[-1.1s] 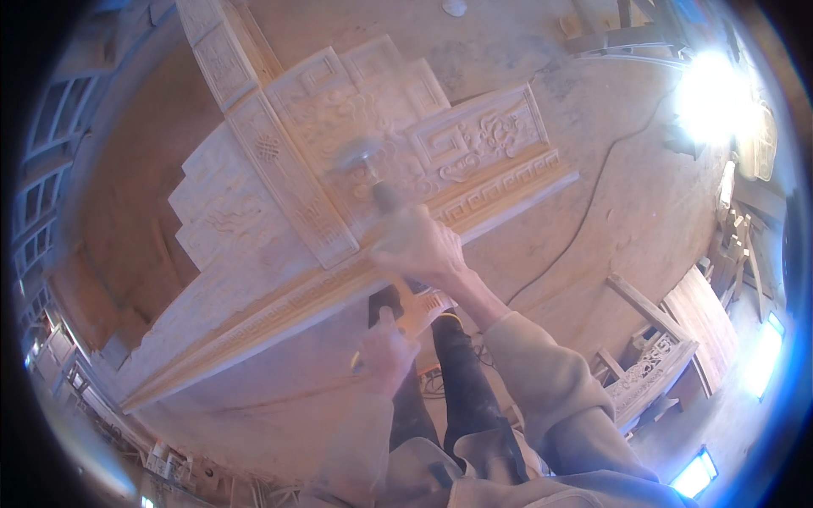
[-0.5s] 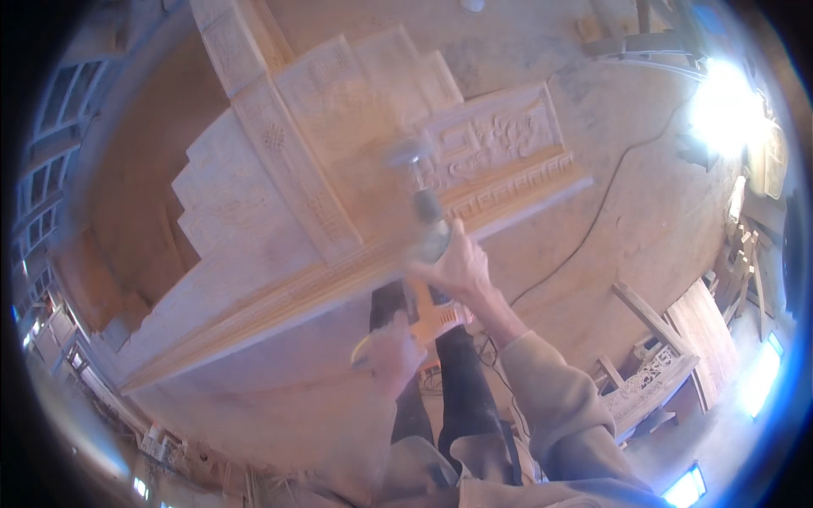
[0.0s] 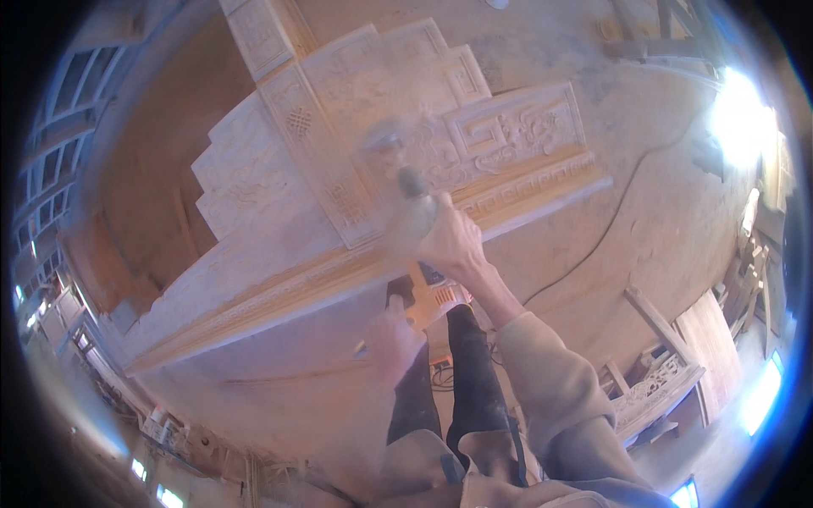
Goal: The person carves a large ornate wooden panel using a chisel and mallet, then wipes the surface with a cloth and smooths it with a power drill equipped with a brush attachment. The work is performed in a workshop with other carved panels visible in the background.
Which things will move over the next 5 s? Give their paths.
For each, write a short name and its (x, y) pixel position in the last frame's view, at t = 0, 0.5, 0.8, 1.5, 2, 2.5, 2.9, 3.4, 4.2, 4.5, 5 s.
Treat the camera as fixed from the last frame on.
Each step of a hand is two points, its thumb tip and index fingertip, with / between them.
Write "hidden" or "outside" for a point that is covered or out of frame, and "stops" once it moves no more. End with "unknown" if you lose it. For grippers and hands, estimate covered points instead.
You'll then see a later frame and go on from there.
orange power drill with brush attachment: (422, 248) (416, 255) (412, 251) (423, 248) (424, 246) (460, 226) (447, 228) (500, 270) (503, 324) (501, 323) (476, 284)
left hand: (411, 334)/(401, 309) (406, 338)/(395, 309) (402, 335)/(391, 305) (406, 329)/(397, 307) (406, 324)/(399, 305) (418, 319)/(413, 289) (408, 309)/(405, 274) (498, 416)/(529, 364) unknown
right hand: (395, 242)/(432, 217) (390, 245)/(429, 219) (382, 242)/(422, 217) (396, 235)/(437, 216) (398, 239)/(436, 219) (427, 210)/(471, 201) (427, 213)/(463, 198) (487, 261)/(502, 243) (493, 325)/(507, 290) (492, 328)/(503, 283) (459, 281)/(477, 254)

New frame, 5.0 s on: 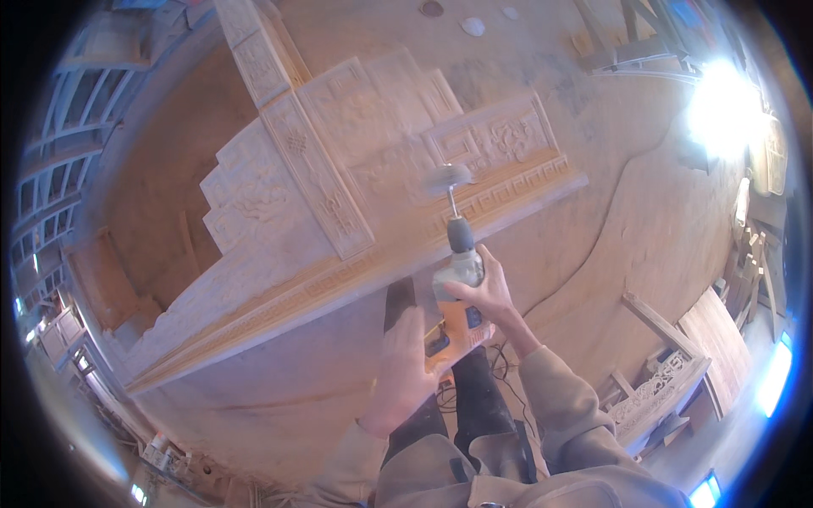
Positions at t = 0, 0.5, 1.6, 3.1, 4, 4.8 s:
orange power drill with brush attachment: (460, 286) (427, 241) (411, 222) (419, 190) (404, 163) (382, 186)
left hand: (452, 359)/(419, 308) (412, 316)/(403, 300) (410, 305)/(396, 278) (358, 251)/(360, 232) (355, 250)/(355, 224) (360, 263)/(353, 229)
right hand: (444, 284)/(461, 260) (402, 233)/(434, 213) (380, 209)/(418, 185) (404, 157)/(433, 167) (380, 132)/(412, 145) (353, 154)/(394, 144)

